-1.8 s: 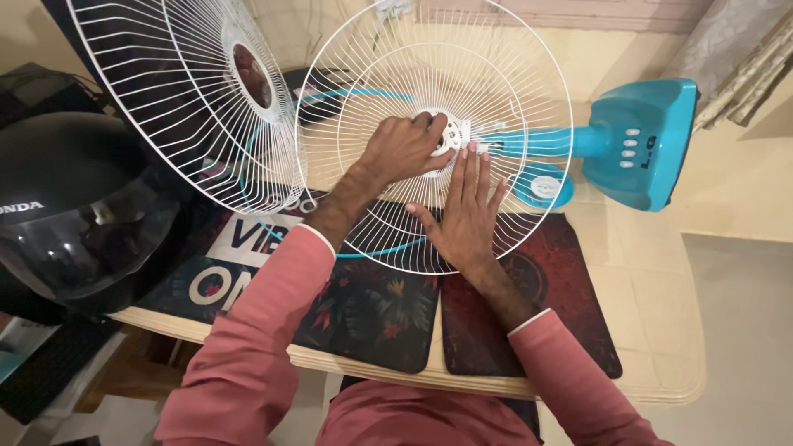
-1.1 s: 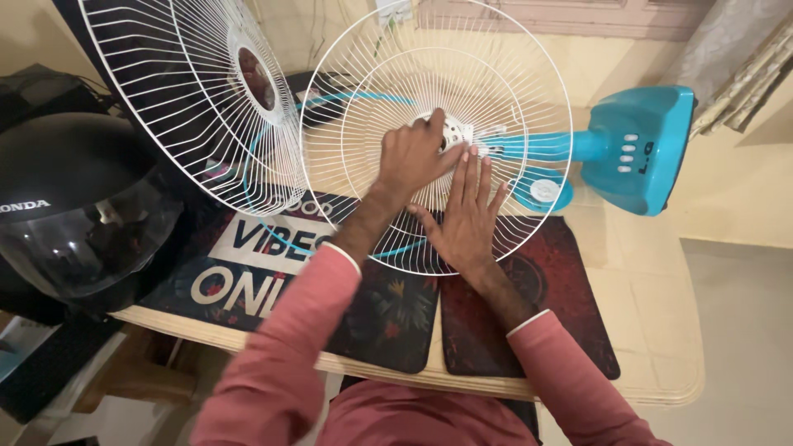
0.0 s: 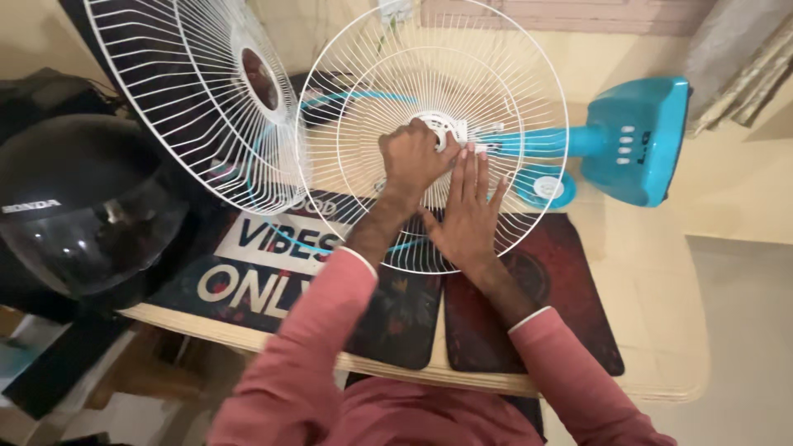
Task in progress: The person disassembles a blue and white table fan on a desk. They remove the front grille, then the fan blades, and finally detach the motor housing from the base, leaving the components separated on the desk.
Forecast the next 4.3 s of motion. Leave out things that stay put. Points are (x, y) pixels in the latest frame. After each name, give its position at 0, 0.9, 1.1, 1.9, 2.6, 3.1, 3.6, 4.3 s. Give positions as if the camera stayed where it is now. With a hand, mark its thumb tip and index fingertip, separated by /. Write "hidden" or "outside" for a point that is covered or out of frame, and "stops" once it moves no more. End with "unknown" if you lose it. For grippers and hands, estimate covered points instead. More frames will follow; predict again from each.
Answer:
left hand: (450, 133)/(422, 140) (461, 147)/(422, 134) (462, 151)/(422, 132) (437, 231)/(386, 167) stops
right hand: (417, 207)/(465, 153) (415, 202)/(470, 153) (416, 202)/(471, 152) (420, 158)/(433, 132) (416, 133)/(446, 123) (420, 148)/(443, 130) (414, 129)/(446, 123) (418, 132)/(440, 126)

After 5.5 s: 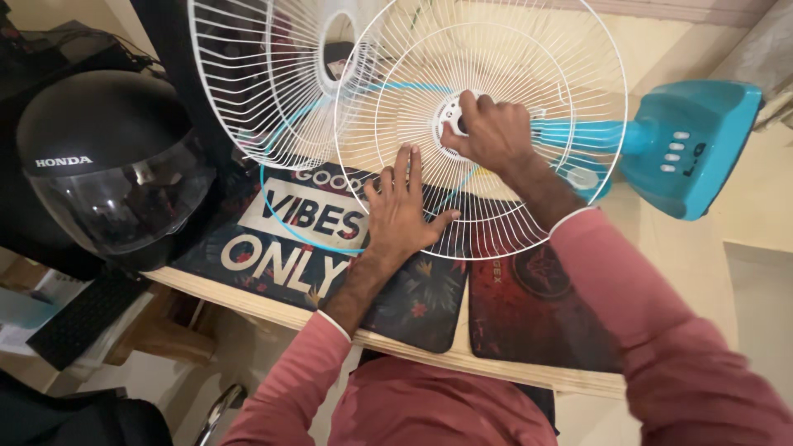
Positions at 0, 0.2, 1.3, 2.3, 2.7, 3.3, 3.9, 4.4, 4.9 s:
left hand: (456, 215)/(411, 148) (456, 213)/(410, 146) (455, 211)/(408, 147) (456, 210)/(410, 144) (455, 208)/(411, 142) (472, 145)/(453, 105) (480, 136)/(458, 107) (482, 119)/(454, 129) (492, 115)/(448, 94)
right hand: (445, 124)/(472, 112) (447, 110)/(477, 105) (442, 114)/(476, 106) (441, 119)/(470, 107) (445, 127)/(472, 104) (569, 160)/(616, 142) (583, 180)/(582, 172) stops

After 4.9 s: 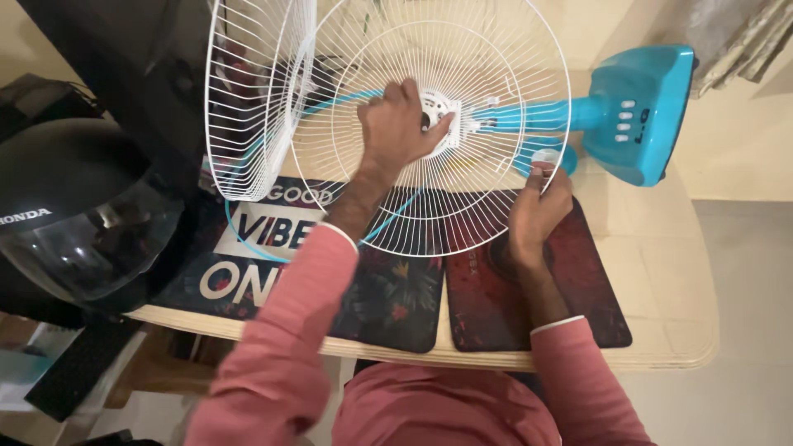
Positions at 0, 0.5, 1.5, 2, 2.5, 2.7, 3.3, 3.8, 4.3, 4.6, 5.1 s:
left hand: (445, 116)/(401, 100) (428, 138)/(409, 105) (446, 138)/(393, 110) (439, 128)/(411, 110) (438, 105)/(414, 129) (455, 137)/(394, 111) (441, 129)/(408, 114) (438, 100)/(418, 126) (426, 147)/(414, 109) (438, 135)/(413, 112) (426, 106)/(414, 127)

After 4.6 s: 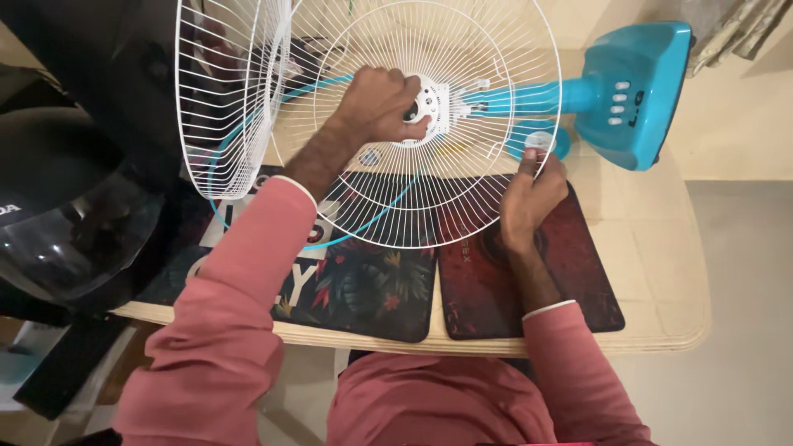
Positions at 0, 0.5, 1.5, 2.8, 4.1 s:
left hand: (426, 118)/(400, 93) (413, 87)/(401, 110) (416, 128)/(394, 88) (419, 134)/(397, 97) (434, 116)/(394, 128)
right hand: (530, 152)/(531, 148) (529, 155)/(531, 153) (529, 153)/(532, 151) (530, 155)/(534, 151) (504, 165)/(517, 129)

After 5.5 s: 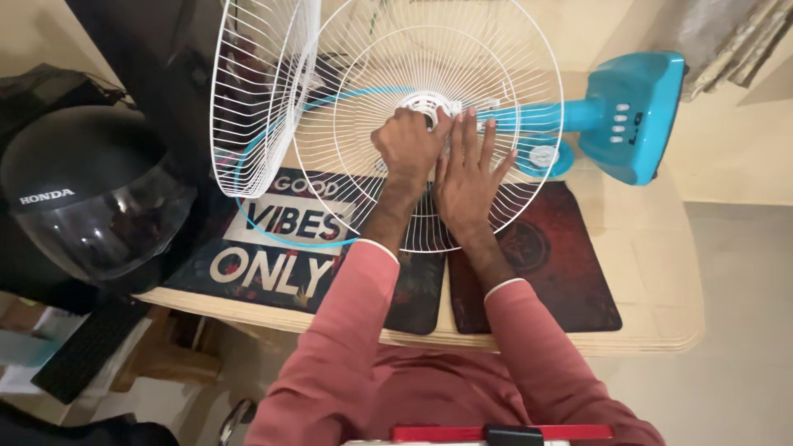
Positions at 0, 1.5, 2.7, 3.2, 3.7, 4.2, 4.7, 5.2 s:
left hand: (443, 109)/(416, 127) (461, 119)/(421, 127) (454, 117)/(425, 128) (454, 137)/(413, 132) (427, 143)/(433, 95) (445, 126)/(412, 119) (461, 118)/(419, 133) (435, 135)/(427, 102)

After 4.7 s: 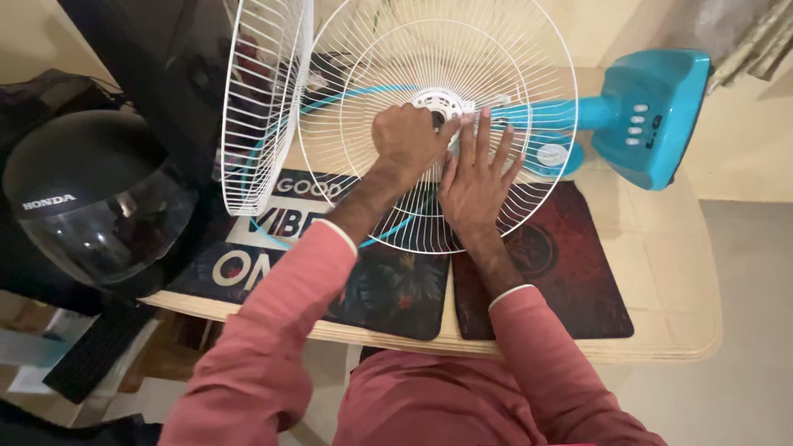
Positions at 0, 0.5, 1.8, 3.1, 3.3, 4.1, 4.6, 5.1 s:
left hand: (465, 123)/(422, 137) (438, 139)/(430, 106) (443, 146)/(420, 96) (460, 117)/(414, 117) (433, 143)/(432, 90) (458, 124)/(426, 127) (446, 143)/(434, 98) (450, 137)/(428, 119)

